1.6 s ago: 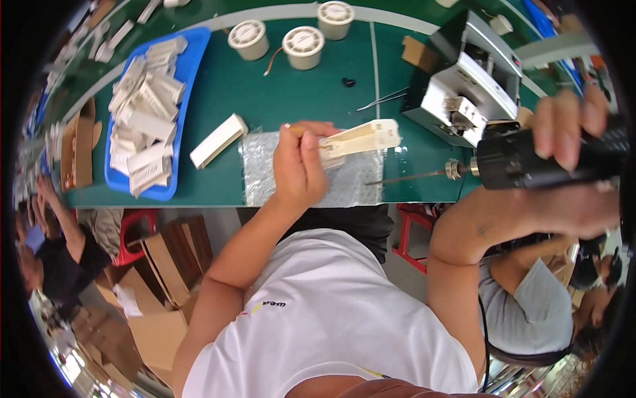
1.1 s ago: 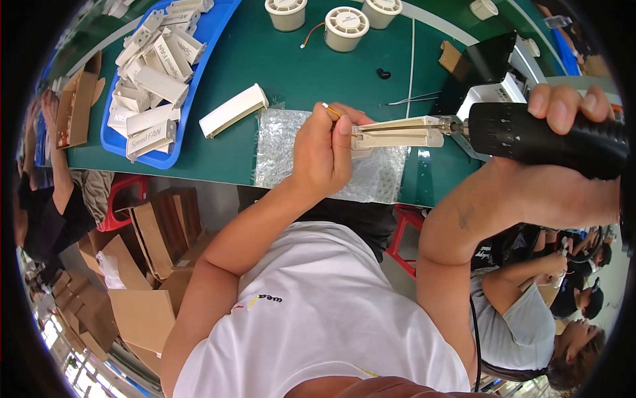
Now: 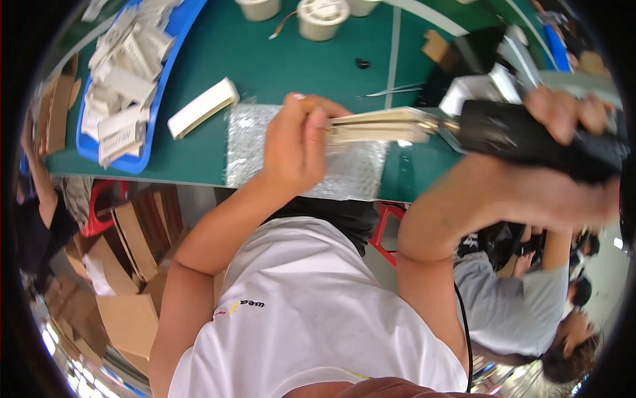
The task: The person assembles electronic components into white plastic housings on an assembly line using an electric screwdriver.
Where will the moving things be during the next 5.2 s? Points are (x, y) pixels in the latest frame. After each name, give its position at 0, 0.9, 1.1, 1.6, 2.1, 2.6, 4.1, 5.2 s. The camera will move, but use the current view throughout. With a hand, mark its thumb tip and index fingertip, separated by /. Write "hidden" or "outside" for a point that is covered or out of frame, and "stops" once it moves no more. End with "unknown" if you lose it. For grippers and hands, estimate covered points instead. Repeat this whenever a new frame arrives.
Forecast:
black electric screwdriver: hidden (558, 190) (541, 157) (531, 179) (584, 198) (582, 143) (543, 170) (597, 153)
white fan head with handle attached: (368, 127) (365, 134) (362, 136) (366, 142) (388, 160) (353, 128) (360, 136) outside
left hand: (318, 112)/(319, 118) (319, 115)/(320, 117) (321, 116)/(321, 122) (326, 117)/(324, 124) (339, 133)/(336, 134) (307, 113)/(310, 114) (332, 172)/(340, 135) unknown

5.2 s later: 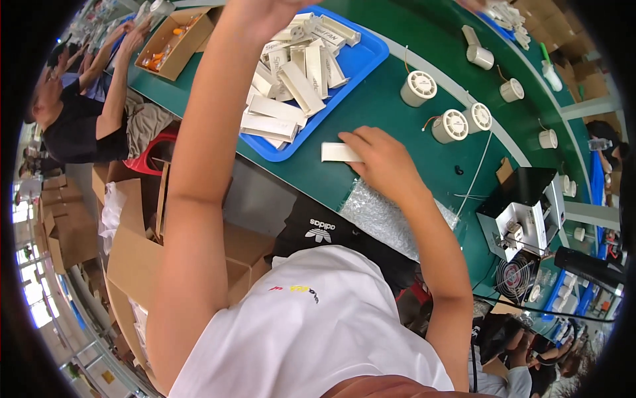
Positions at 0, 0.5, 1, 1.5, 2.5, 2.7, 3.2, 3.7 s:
black electric screwdriver: (588, 267) (588, 267) (588, 267) (588, 267) (588, 267) (588, 267) (588, 267) (574, 269)
white plastic handle housing: (344, 152) (502, 205) (473, 208) (446, 207) (441, 205) (438, 201) (429, 235) (440, 218)
white round fan head with wire: hidden (402, 203) (416, 207) (411, 215) (414, 215) (409, 214) (401, 224) (419, 224)
left hand: outside (419, 211)/(418, 209) (429, 227)/(438, 203) (422, 239)/(437, 184) (428, 231)/(429, 183) (424, 231)/(426, 189) (405, 227)/(408, 224) (428, 199)/(416, 206)
right hand: (357, 162)/(352, 137) (512, 217)/(506, 176) (472, 219)/(477, 190) (426, 218)/(448, 193) (417, 215)/(440, 192) (414, 215)/(436, 191) (410, 246)/(438, 221) (598, 280)/(607, 287)

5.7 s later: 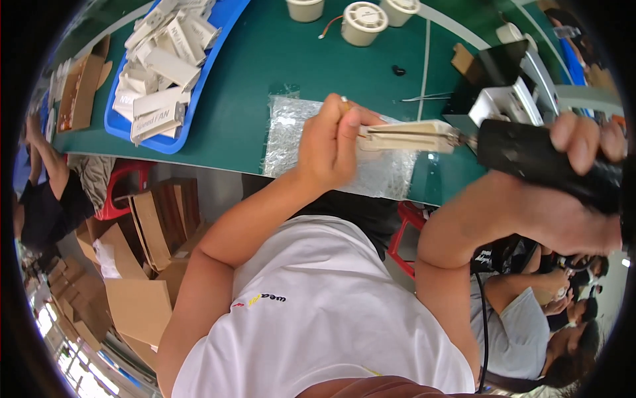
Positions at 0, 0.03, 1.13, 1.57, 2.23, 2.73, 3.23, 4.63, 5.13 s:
black electric screwdriver: (542, 159) (542, 159) (569, 168) (552, 170) (556, 163) (593, 144) (558, 180) (580, 162) (613, 201)
white plastic handle housing: (407, 137) (407, 134) (404, 132) (413, 145) (404, 136) (365, 129) (408, 147) (395, 135) outside
white round fan head with wire: (364, 149) (364, 147) (362, 147) (361, 147) (359, 147) (334, 149) (363, 151) (349, 135) outside
left hand: (359, 114)/(357, 123) (360, 114)/(358, 123) (353, 116)/(355, 123) (360, 119)/(352, 131) (354, 114)/(355, 122) (330, 115)/(338, 126) (357, 127)/(358, 136) (366, 162)/(366, 127) outside

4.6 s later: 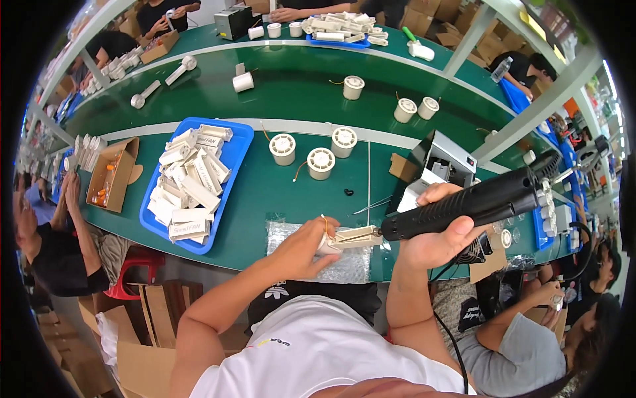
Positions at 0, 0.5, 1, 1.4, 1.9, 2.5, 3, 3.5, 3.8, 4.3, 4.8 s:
black electric screwdriver: (462, 207) (524, 207) (496, 193) stops
white plastic handle housing: (356, 237) (290, 76) (297, 97) stops
white round fan head with wire: (324, 242) (276, 97) (288, 115) stops
white round fan head with wire: (353, 88) (353, 88) (354, 56) (172, 200) (269, 226) (311, 247) (298, 249) (323, 244) (329, 246) (333, 248) (337, 250)
white plastic handle housing: hidden hidden hidden hidden (312, 162) (345, 186) (339, 197) (354, 210) (353, 228) (356, 238) (343, 230)
left hand: (336, 258)/(331, 235) (291, 96)/(263, 76) (356, 75)/(348, 48) (139, 187)/(157, 174) (271, 215)/(275, 203) (321, 245)/(328, 231) (311, 246)/(317, 231) (337, 257)/(325, 222) (336, 257)/(329, 226) (337, 260)/(331, 229) (346, 253)/(335, 225)
right hand: (472, 223)/(486, 176) (546, 226)/(550, 183) (319, 187)/(307, 169) (236, 135)/(232, 131) (310, 160)/(305, 147) (333, 197)/(339, 165) (325, 210)/(332, 182) (321, 225)/(344, 204) (329, 243)/(334, 226) (337, 252)/(341, 236) (329, 252)/(332, 226)

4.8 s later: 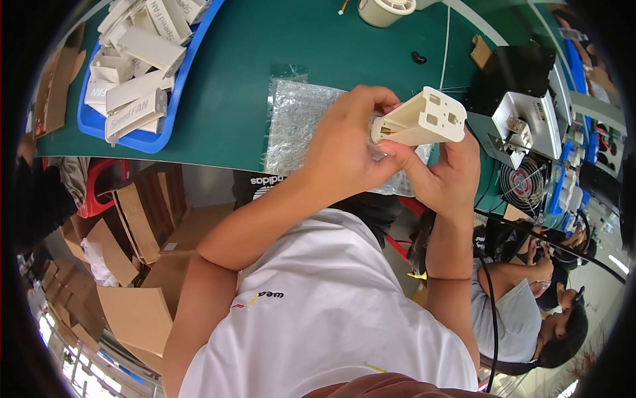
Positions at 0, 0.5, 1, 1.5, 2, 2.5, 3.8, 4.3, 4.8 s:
black electric screwdriver: (604, 187) (604, 187) (604, 187) (604, 187) (623, 193) (585, 210) (618, 193) (609, 173) (584, 223)
white round fan head with wire: (378, 137) (379, 137) (380, 137) (381, 138) (387, 146) (390, 149) (379, 146) (379, 146) (387, 146)
white plastic handle housing: (419, 119) (386, 132) (386, 126) (411, 126) (424, 140) (434, 147) (412, 133) (412, 131) (432, 143)
left hand: (399, 151)/(391, 103) (363, 156)/(370, 136) (357, 131)/(351, 126) (370, 91)/(368, 93) (374, 101)/(373, 105) (376, 106)/(375, 109) (382, 107)/(379, 113) (371, 104)/(372, 112) (384, 108)/(381, 113)
right hand: (385, 149)/(400, 108) (376, 158)/(390, 121) (371, 157)/(393, 120) (594, 172)/(615, 221) unknown

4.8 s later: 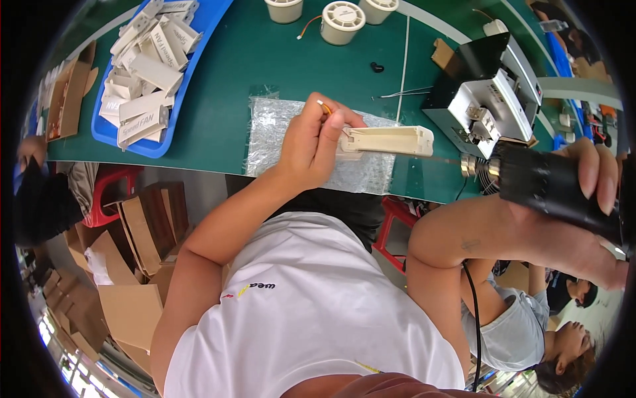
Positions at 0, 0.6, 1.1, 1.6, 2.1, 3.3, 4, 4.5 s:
black electric screwdriver: (552, 187) (531, 182) (547, 269) (580, 139) (577, 163) (545, 182) (524, 198) (548, 179)
white plastic handle housing: (388, 140) (387, 150) (381, 150) (369, 139) (356, 138) (389, 146) (396, 160) (400, 146)
left hand: (339, 114)/(340, 120) (342, 118)/(342, 124) (340, 118)/(343, 122) (326, 111)/(330, 118) (323, 112)/(326, 119) (338, 118)/(340, 123) (348, 126)/(348, 129) (364, 156)/(361, 124)

